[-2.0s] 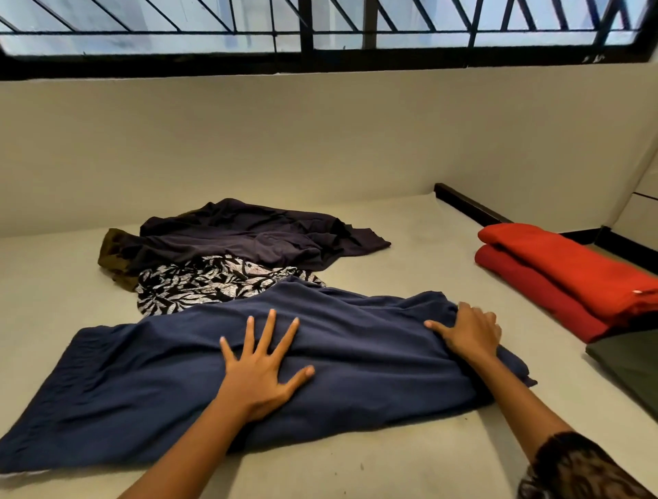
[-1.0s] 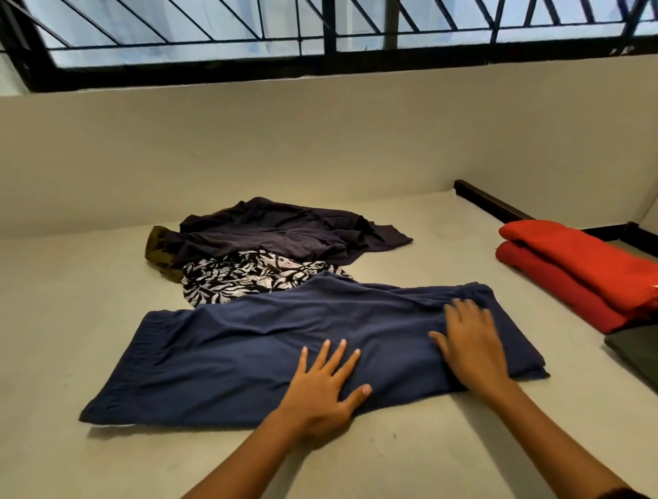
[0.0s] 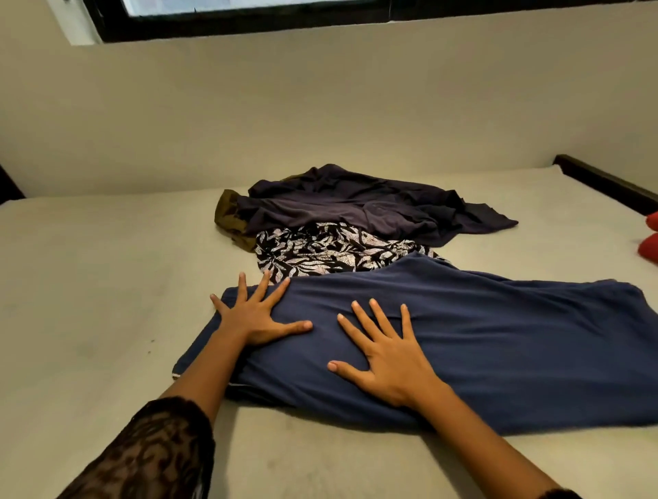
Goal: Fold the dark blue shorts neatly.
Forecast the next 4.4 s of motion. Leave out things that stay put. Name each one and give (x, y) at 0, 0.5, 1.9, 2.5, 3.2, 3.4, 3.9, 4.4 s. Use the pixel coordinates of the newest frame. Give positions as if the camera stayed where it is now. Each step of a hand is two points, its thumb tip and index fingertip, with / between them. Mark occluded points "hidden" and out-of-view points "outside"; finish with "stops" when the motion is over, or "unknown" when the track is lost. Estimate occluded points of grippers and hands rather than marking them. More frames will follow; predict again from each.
dark blue shorts: (432, 348) (424, 348) (375, 344) (360, 342) (358, 347) (353, 346) (374, 349) (361, 347)
left hand: (312, 324)/(291, 275) (427, 345)/(401, 285) (461, 400)/(436, 345) (448, 342)/(419, 319) (471, 331)/(454, 294) (467, 329)/(431, 282) (499, 419)/(451, 341) (438, 450)/(419, 378)
right hand: (335, 367)/(336, 307) (586, 351)/(599, 308) (464, 385)/(455, 321) (512, 424)/(486, 361) (465, 327)/(468, 294) (479, 324)/(500, 290) (519, 369)/(550, 351) (511, 314)/(509, 290)

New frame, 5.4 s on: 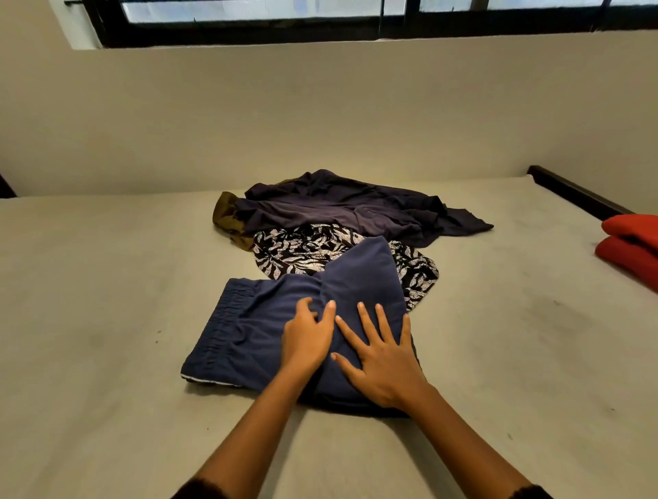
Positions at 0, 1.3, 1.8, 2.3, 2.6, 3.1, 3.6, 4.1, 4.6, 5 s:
dark blue shorts: (314, 329) (313, 337) (323, 325) (252, 323) (255, 330) (258, 338) (255, 337) (252, 342) (256, 333) (254, 334)
left hand: (331, 298)/(316, 295) (363, 342)/(340, 298) (333, 373)/(318, 318) (128, 315)/(202, 316) (200, 314)/(174, 305) (294, 411)/(297, 351) (283, 391)/(287, 379) (271, 356)/(250, 319) (267, 365)/(251, 317) (221, 334)/(198, 351)
right hand: (341, 358)/(338, 310) (369, 336)/(382, 293) (374, 328)/(392, 317) (202, 281)/(225, 247) (226, 359)/(242, 315) (291, 282)/(292, 274) (302, 265)/(299, 269) (224, 311)/(219, 284) (266, 297)/(290, 276) (250, 349)/(286, 309)

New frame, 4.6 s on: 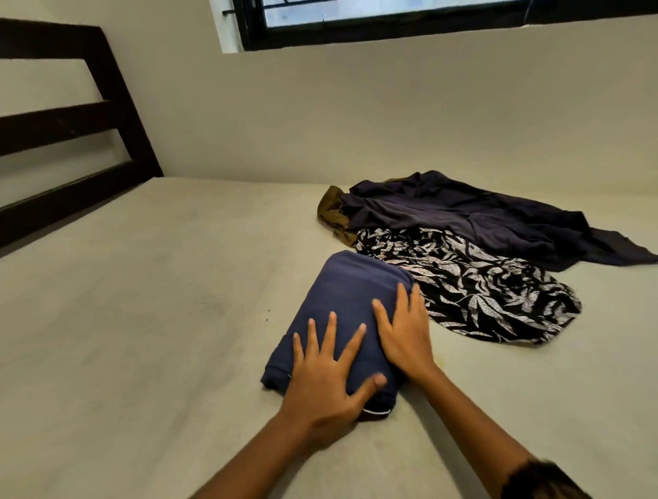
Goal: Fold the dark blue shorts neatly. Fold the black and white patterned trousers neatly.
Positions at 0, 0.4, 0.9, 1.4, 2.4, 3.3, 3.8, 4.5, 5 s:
dark blue shorts: (341, 329) (342, 331) (448, 328) outside outside outside stops
black and white patterned trousers: (475, 285) (475, 285) (475, 285) (475, 285) (475, 285) (460, 279) (584, 263) hidden hidden
left hand: (382, 372)/(363, 317) (330, 327)/(303, 338) (476, 302)/(479, 322) outside outside (484, 333)/(481, 296) (545, 207)/(546, 218) unknown
right hand: (374, 298)/(398, 280) (359, 350)/(396, 314) (526, 312)/(515, 278) outside outside (517, 327)/(504, 309) (618, 252)/(624, 211) unknown

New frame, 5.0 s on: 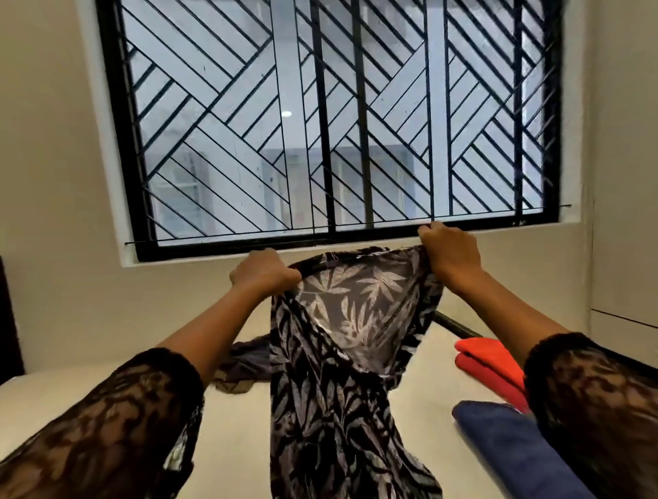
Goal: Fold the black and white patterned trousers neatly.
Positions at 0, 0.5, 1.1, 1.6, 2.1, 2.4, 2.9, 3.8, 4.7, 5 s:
black and white patterned trousers: (344, 381) (337, 393) (346, 384) (301, 379) (299, 357) (333, 344) (318, 374) (323, 367) (297, 325) (293, 338)
left hand: (293, 283)/(277, 277) (293, 289)/(284, 283) (251, 290)/(242, 297) (218, 255)/(227, 253) (243, 234)/(239, 231) (238, 218)/(230, 229) (298, 257)/(304, 257) (317, 209)/(307, 197) (246, 168)/(243, 150) (214, 173)/(202, 166)
right hand: (439, 243)/(429, 236) (382, 265)/(378, 272) (398, 266)/(388, 254) (406, 292)/(378, 288) (398, 272)/(413, 282) (410, 237)/(413, 219) (339, 259)/(330, 250) (327, 287)/(334, 279) (298, 376)/(308, 379) (352, 352)/(364, 360)

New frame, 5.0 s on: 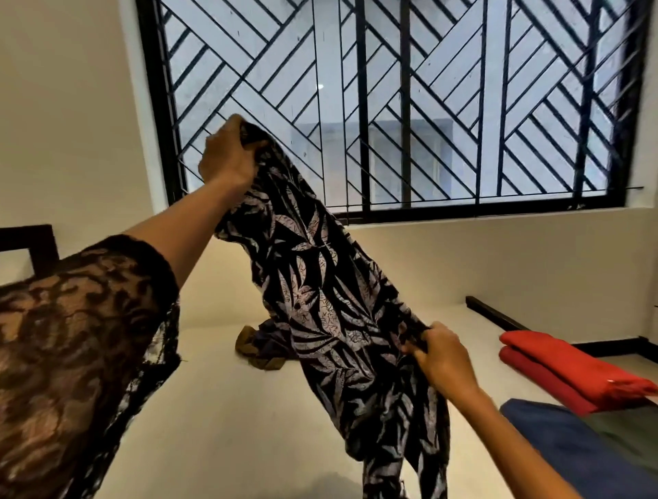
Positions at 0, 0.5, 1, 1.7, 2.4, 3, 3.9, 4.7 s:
black and white patterned trousers: (344, 324) (355, 290) (340, 395) (330, 422) (321, 431) (334, 422) (370, 420) (368, 426)
left hand: (259, 137)/(245, 129) (226, 232)/(222, 221) (178, 426)/(194, 397) (199, 453)/(203, 429) (244, 428)/(231, 408) (336, 427)/(321, 405) (422, 441)/(414, 416) (419, 448)/(409, 421)
right hand: (402, 341)/(414, 350) (429, 257)/(421, 261) (366, 412)/(365, 420) (351, 452)/(360, 453) (326, 412)/(333, 391) (394, 410)/(402, 397) (542, 399)/(532, 393) (498, 362)/(491, 351)

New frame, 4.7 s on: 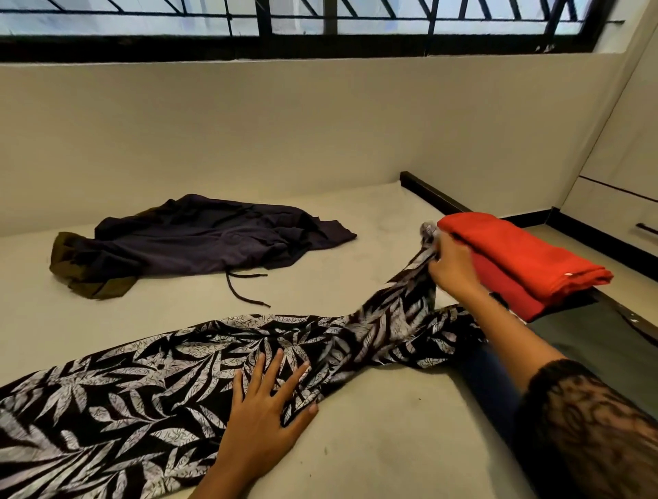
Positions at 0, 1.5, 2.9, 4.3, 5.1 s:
black and white patterned trousers: (242, 381) (282, 428) (311, 412) (287, 436) (246, 433)
left hand: (317, 404)/(308, 361) (375, 244)/(386, 278) (339, 263)/(354, 224) (434, 130)/(445, 63) (321, 340)/(328, 296)
right hand: (439, 264)/(431, 248) (379, 350)/(337, 300) outside/(653, 201) (618, 248)/(615, 241) (576, 219)/(560, 204)

